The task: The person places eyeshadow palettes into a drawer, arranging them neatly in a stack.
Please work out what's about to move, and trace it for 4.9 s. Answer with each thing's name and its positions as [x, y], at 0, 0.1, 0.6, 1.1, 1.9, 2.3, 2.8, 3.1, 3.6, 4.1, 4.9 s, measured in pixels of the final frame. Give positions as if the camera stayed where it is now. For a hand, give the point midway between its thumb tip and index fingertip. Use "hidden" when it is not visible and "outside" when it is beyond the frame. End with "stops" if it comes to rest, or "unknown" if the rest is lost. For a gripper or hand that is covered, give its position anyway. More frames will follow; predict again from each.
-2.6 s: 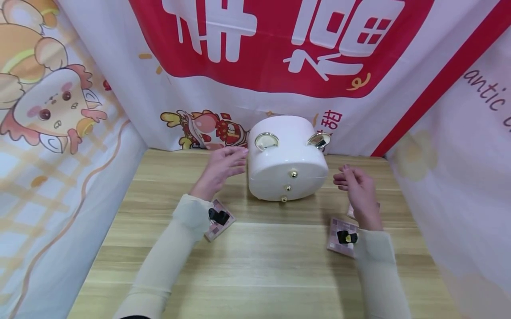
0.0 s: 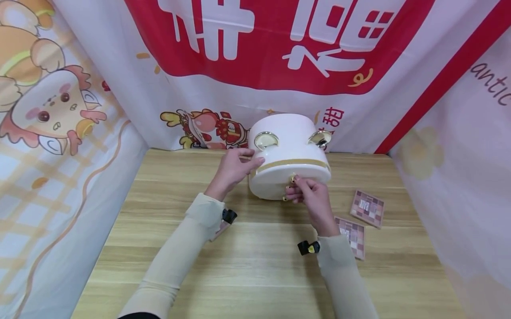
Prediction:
white drawer with gold knob: [291, 173] [291, 174] [293, 179] [294, 187] [294, 195] stops
right hand: [288, 179] [289, 180] [290, 188] [292, 196] [293, 209] [292, 208] [293, 206] [294, 208] [293, 210] [298, 219] [327, 220]

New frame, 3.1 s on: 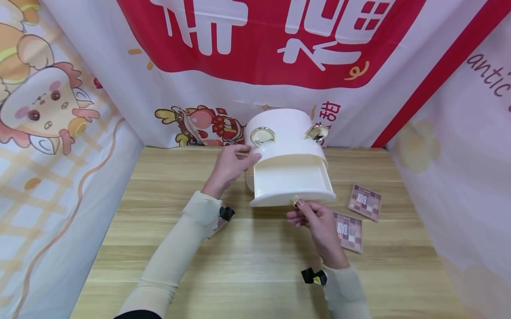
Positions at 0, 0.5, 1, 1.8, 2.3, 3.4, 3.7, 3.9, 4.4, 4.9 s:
right hand: [291, 204] [291, 206] [296, 215] [325, 215] [337, 218] [346, 231] stops

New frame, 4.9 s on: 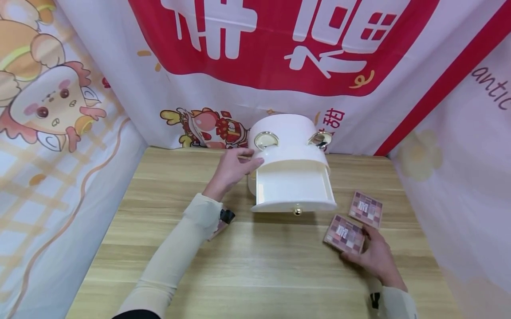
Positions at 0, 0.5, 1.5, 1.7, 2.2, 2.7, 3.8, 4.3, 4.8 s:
pink checkered eyeshadow palette: [345, 236] [354, 224] [361, 200] [357, 197] [341, 188] [319, 184] [296, 177] [294, 182] [295, 181]
right hand: [348, 238] [359, 229] [367, 206] [362, 202] [345, 192] [324, 184] [302, 176] [308, 172] [318, 171]

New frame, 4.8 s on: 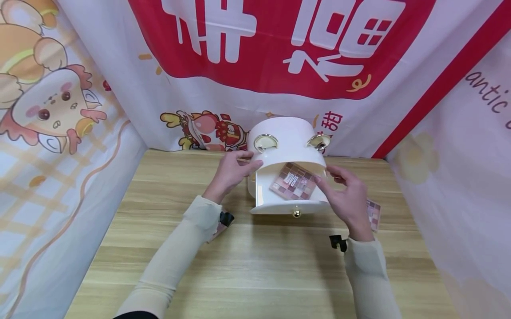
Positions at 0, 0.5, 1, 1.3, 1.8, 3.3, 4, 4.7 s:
pink checkered eyeshadow palette: [366, 214] [366, 214] [366, 214] [366, 214] [366, 214] [364, 212] [365, 213] [367, 200]
right hand: [316, 173] [333, 177] [347, 186] [355, 190] [363, 198] [367, 216] [370, 214] [374, 201]

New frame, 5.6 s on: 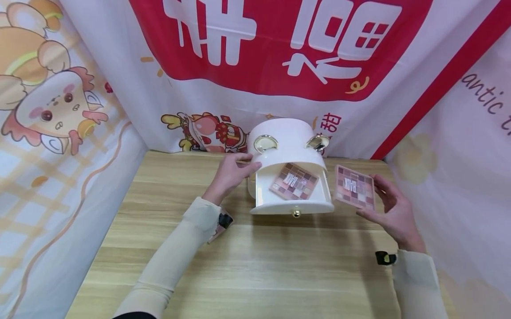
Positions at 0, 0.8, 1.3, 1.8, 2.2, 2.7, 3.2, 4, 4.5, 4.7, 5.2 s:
pink checkered eyeshadow palette: [355, 189] [337, 187] [317, 185] [302, 181] [297, 178] [294, 183] stops
left hand: [253, 159] [253, 159] [253, 159] [253, 160] [253, 160] [253, 160] [253, 160] [252, 161] [247, 166] [245, 169] [232, 180]
right hand: [361, 193] [342, 189] [324, 185] [310, 181] [305, 178] [305, 177] [316, 174] [329, 172] [329, 165] [328, 162] [323, 160]

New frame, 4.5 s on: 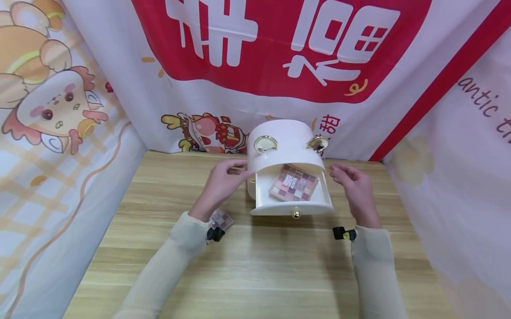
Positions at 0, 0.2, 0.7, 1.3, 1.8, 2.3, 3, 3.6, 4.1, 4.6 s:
pink checkered eyeshadow palette: [216, 222] [216, 222] [216, 222] [216, 222] [216, 222] [214, 219] [214, 219] [210, 202] [216, 188] [241, 184]
left hand: [248, 166] [245, 169] [232, 180] [204, 205] [198, 221] [202, 226] [200, 224] [193, 209] [197, 196] [221, 189]
right hand: [328, 165] [327, 163] [323, 161] [319, 161] stops

